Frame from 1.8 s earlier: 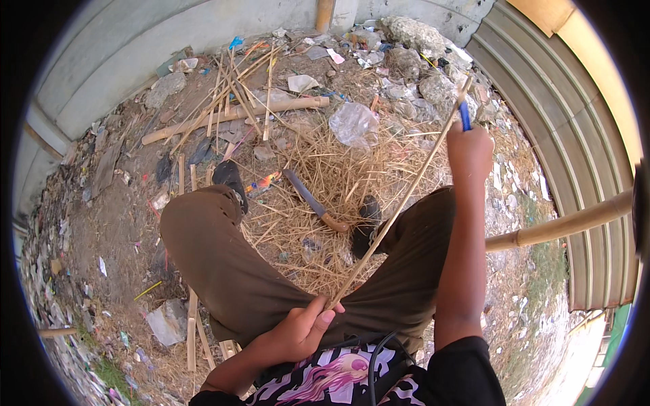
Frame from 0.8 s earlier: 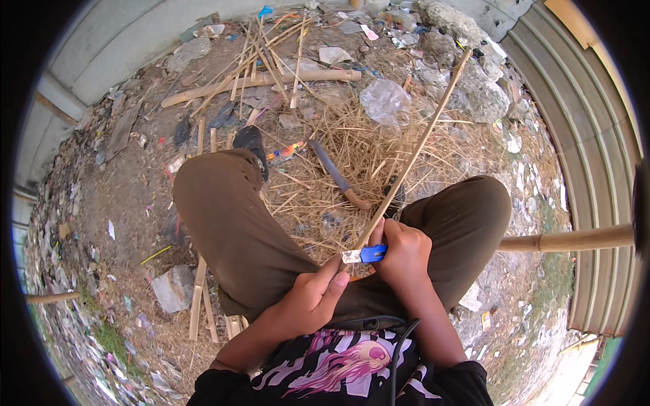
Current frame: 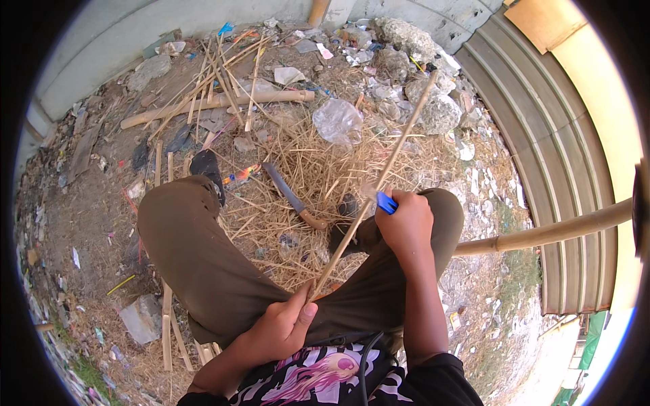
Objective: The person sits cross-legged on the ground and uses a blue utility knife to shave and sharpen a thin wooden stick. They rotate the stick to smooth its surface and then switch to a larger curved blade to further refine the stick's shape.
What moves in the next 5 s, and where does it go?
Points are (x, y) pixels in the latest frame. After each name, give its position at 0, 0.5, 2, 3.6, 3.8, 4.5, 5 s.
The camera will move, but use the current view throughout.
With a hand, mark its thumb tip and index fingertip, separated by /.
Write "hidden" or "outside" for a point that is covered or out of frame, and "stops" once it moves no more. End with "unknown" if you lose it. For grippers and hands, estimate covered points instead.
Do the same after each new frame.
thin bamboo stick: (373, 198) (391, 198) (380, 97) (329, 143) (333, 148) (346, 148) (378, 188)
blue utility knife: (386, 203) (449, 123) (480, 62) (334, 169) (338, 175) (352, 161) (432, 112)
left hand: (312, 306)/(309, 282) (316, 311)/(315, 287) (374, 111)/(390, 137) (320, 198)/(316, 183) (324, 201)/(320, 188) (335, 210)/(326, 202) (353, 249)/(344, 228)
right hand: (382, 199)/(385, 209) (436, 135)/(438, 143) (439, 40)/(439, 76) (334, 158)/(340, 156) (340, 154)/(347, 161) (361, 141)/(370, 156) (430, 115)/(427, 128)

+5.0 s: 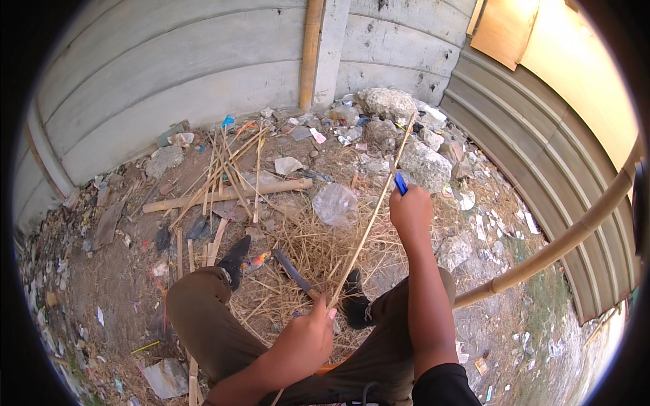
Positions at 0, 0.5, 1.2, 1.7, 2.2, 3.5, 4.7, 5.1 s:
thin bamboo stick: (350, 266) (292, 246) (301, 245) (334, 265) (316, 240) (371, 272) (327, 234) (329, 243)
blue utility knife: (401, 185) (316, 257) (323, 247) (384, 189) (330, 248) (438, 180) (339, 250) (354, 222)
left hand: (333, 317)/(328, 301) (290, 281)/(277, 261) (294, 291)/(280, 264) (317, 315)/(308, 286) (308, 289)/(300, 272) (338, 328)/(332, 312) (309, 297)/(302, 294) (313, 305)/(304, 303)
right hand: (399, 188)/(401, 200) (319, 250)/(327, 254) (326, 246)/(333, 244) (384, 197)/(387, 206) (331, 235)/(340, 243) (426, 184)/(422, 199) (344, 229)/(353, 242) (358, 212)/(365, 222)

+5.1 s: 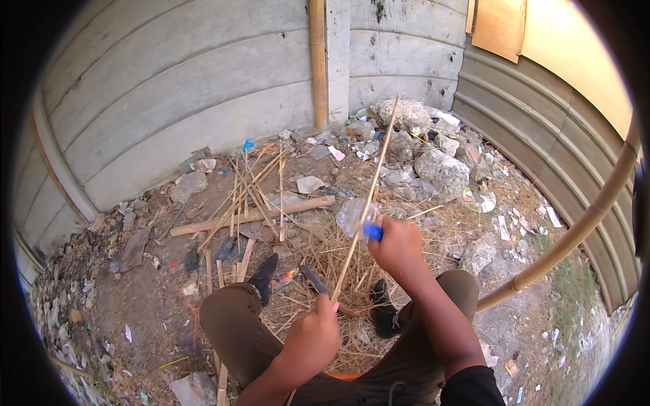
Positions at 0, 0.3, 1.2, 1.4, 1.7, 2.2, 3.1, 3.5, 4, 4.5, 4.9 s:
thin bamboo stick: (350, 254) (376, 269) (315, 257) (317, 260) (338, 268) (346, 255) (328, 260) (334, 263) (335, 265) (333, 269) (360, 273)
blue utility knife: (374, 232) (417, 192) (334, 274) (337, 275) (371, 227) (401, 226) (360, 250) (347, 267) (344, 275) (352, 254) (391, 209)
left hand: (338, 312)/(329, 311) (351, 329)/(343, 325) (313, 292)/(302, 281) (317, 296)/(303, 279) (330, 309)/(319, 292) (337, 305)/(332, 300) (325, 293)/(329, 284) (332, 296)/(333, 297) (331, 296)/(330, 300) (332, 300)/(325, 308) (348, 322)/(339, 324)
right hand: (377, 223)/(384, 232) (411, 202)/(416, 209) (336, 272)/(343, 269) (342, 270)/(347, 271) (377, 233)/(386, 235) (389, 224)/(395, 238) (345, 265)/(346, 270) (348, 264)/(353, 260) (346, 266)/(353, 266) (356, 253)/(358, 254) (394, 219)/(396, 222)

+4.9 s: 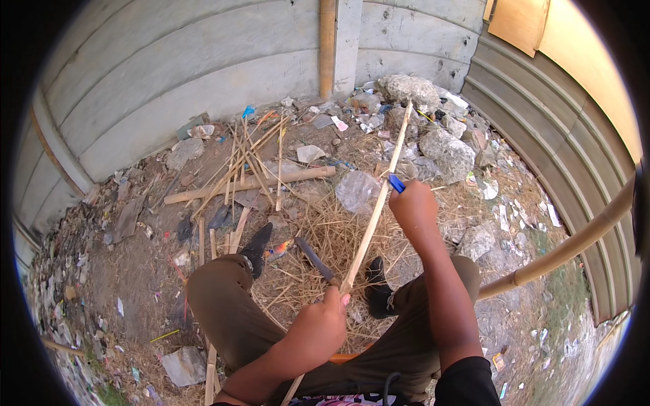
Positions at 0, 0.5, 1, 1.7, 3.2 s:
thin bamboo stick: (361, 252) (355, 252) (327, 244) (350, 245) (372, 252)
blue utility knife: (397, 185) (393, 197) (349, 243) (386, 192) (431, 175)
left hand: (345, 304)/(335, 306) (346, 289)/(340, 297) (325, 263)/(330, 277) (343, 283)/(337, 297) (354, 301)/(347, 306)
right hand: (399, 196)/(400, 198) (392, 201)/(396, 203) (350, 246)/(353, 238) (386, 199)/(392, 205) (422, 178)/(426, 189)

